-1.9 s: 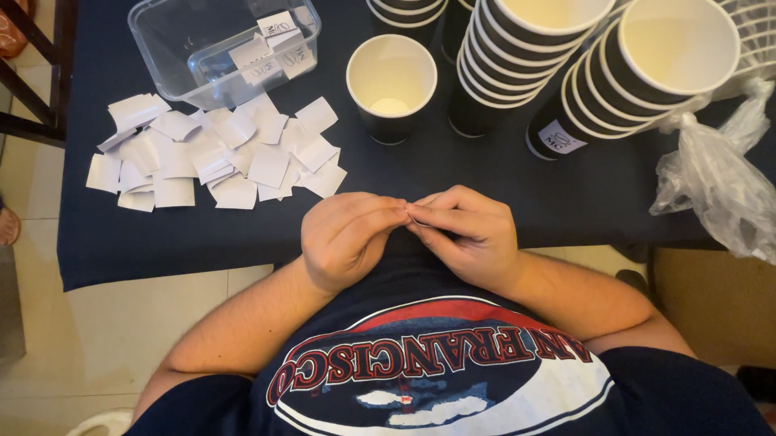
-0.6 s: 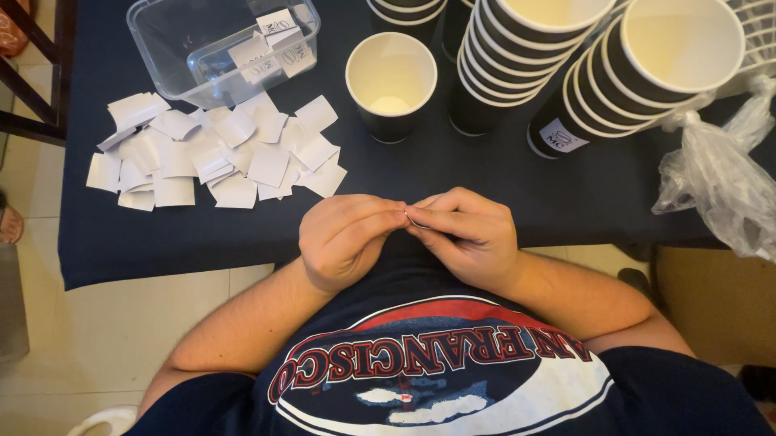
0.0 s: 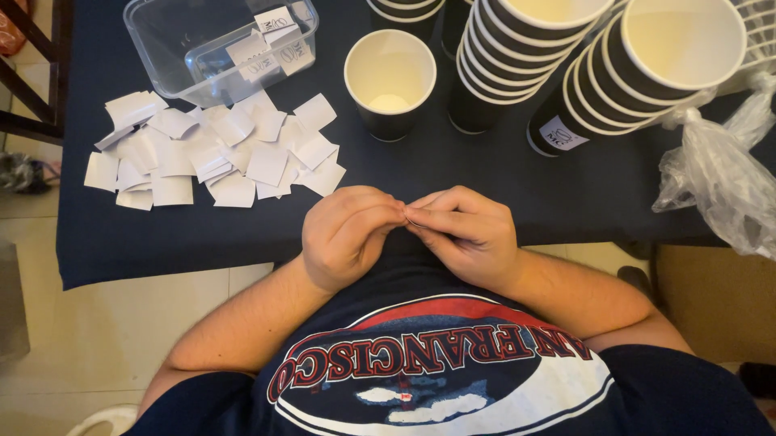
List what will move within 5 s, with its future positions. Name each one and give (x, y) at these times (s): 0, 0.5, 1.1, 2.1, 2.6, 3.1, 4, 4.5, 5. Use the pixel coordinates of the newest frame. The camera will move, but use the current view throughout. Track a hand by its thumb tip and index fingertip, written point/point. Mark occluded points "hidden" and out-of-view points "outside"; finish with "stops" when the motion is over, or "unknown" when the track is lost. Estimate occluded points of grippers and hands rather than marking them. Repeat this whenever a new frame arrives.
white MC logo sticker: hidden hidden hidden hidden (404, 214) (417, 248) (413, 245) (413, 250) (417, 251)
left hand: (401, 207)/(405, 212) (399, 207)/(403, 213) (398, 207)/(402, 213) (405, 207)/(400, 211) (402, 208)/(399, 214) (410, 231)/(408, 229) (412, 232)/(412, 227) (412, 229)/(417, 227) (416, 232)/(420, 226)
right hand: (409, 222)/(404, 213) (410, 221)/(403, 214) (409, 223)/(404, 216) (414, 215)/(406, 211) (409, 221)/(406, 212) (416, 235)/(409, 217) (416, 234)/(421, 219) (412, 231)/(422, 204) (414, 233)/(423, 193)

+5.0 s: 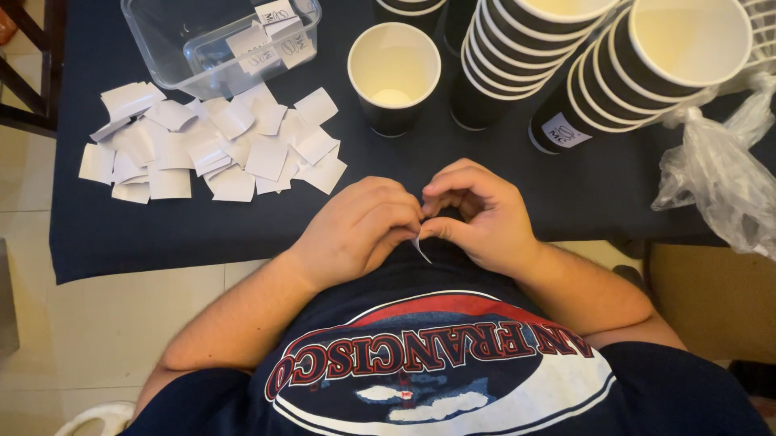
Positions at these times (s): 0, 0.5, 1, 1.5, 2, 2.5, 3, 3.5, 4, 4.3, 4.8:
black paper cup with white interior: (393, 79) (393, 79) (393, 79) (393, 79) (393, 79) (393, 79) (391, 88) (411, 169) (406, 163) (402, 173) (419, 179)
white MC logo sticker: (420, 247) (423, 253) (415, 248) (413, 239) (433, 202) (445, 187) (449, 214) (449, 223) (461, 205) (463, 211) (464, 233)
white sticker backing paper: hidden hidden hidden (413, 243) (396, 205) hidden hidden hidden hidden hidden hidden
left hand: (420, 228)/(423, 222) (421, 237)/(425, 228) (417, 238)/(418, 225) (414, 230)/(412, 221) (375, 202)/(370, 206) (298, 111)/(294, 72) (407, 120)/(363, 39) (386, 156)/(416, 122) (373, 157)/(394, 118) (355, 152)/(392, 114) (363, 162)/(398, 138)
right hand: (417, 229)/(426, 188) (417, 235)/(424, 189) (413, 237)/(419, 218) (413, 232)/(419, 226) (455, 199)/(457, 200) (458, 188)/(476, 184) (466, 209)/(462, 199) (468, 214)/(471, 208) (475, 201)/(478, 189) (476, 204)/(469, 185) (479, 228)/(471, 219)

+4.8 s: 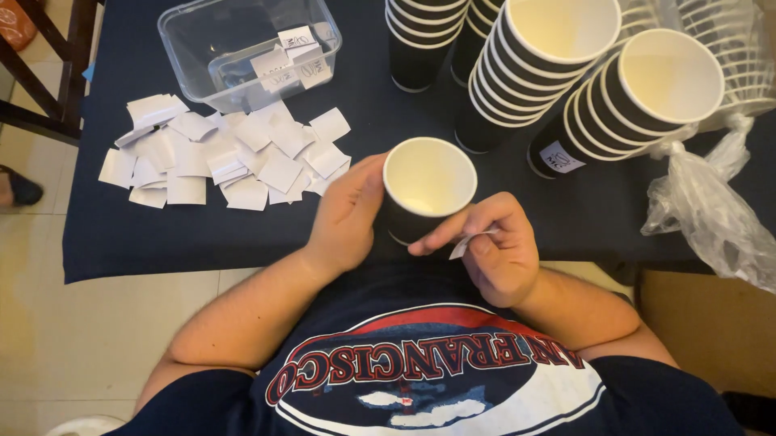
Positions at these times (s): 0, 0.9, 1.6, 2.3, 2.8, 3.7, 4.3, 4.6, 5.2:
black paper cup with white interior: (427, 191) (399, 160) (392, 162) (391, 184) (394, 172) (386, 169) (393, 181) (397, 180) (400, 180)
white MC logo sticker: (468, 242) (438, 211) (430, 205) (422, 208) (416, 210) (399, 196) (396, 214) (400, 210) (404, 207)
left hand: (376, 173)/(408, 153) (394, 191)/(365, 117) (405, 212)/(356, 125) (397, 237)/(344, 149) (394, 218)/(358, 132) (364, 195)/(351, 119) (369, 219)/(378, 124) (356, 195)/(382, 126) (369, 187)/(380, 126)
right hand: (483, 238)/(474, 230) (439, 216)/(439, 216) (427, 209)/(426, 210) (416, 222)/(431, 222) (433, 211)/(436, 193) (433, 188)/(434, 186) (398, 229)/(443, 160) (407, 221)/(445, 159) (536, 364)/(528, 367)

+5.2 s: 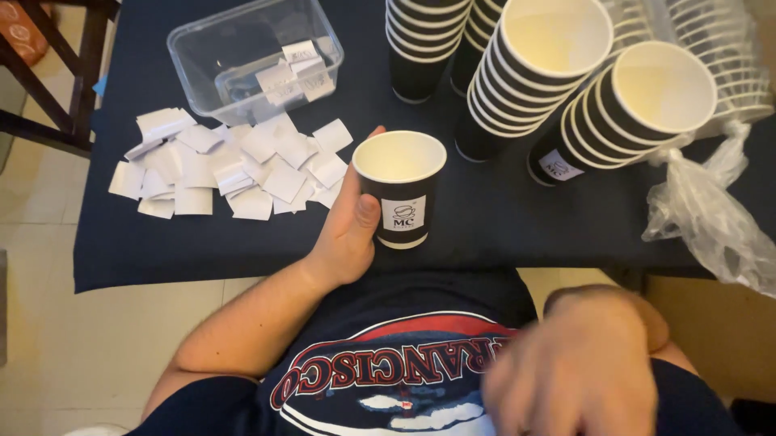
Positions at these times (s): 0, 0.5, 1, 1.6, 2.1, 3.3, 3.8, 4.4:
black paper cup with white interior: (400, 188) (402, 188) (407, 188) (565, 214) (688, 66) (676, 80) stops
left hand: (369, 196)/(380, 136) (371, 203)/(380, 136) (380, 205)/(382, 135) (423, 258)/(417, 173) (278, 78)/(291, 47) (410, 209)/(412, 200) (419, 198)/(416, 196) (416, 202)/(417, 202)
right hand: (535, 369)/(529, 372) (572, 385)/(541, 382) (543, 427)/(542, 409) (516, 286)/(663, 176) (630, 92)/outside (418, 223)/(418, 199) (429, 211)/(427, 196) (430, 222)/(425, 210)

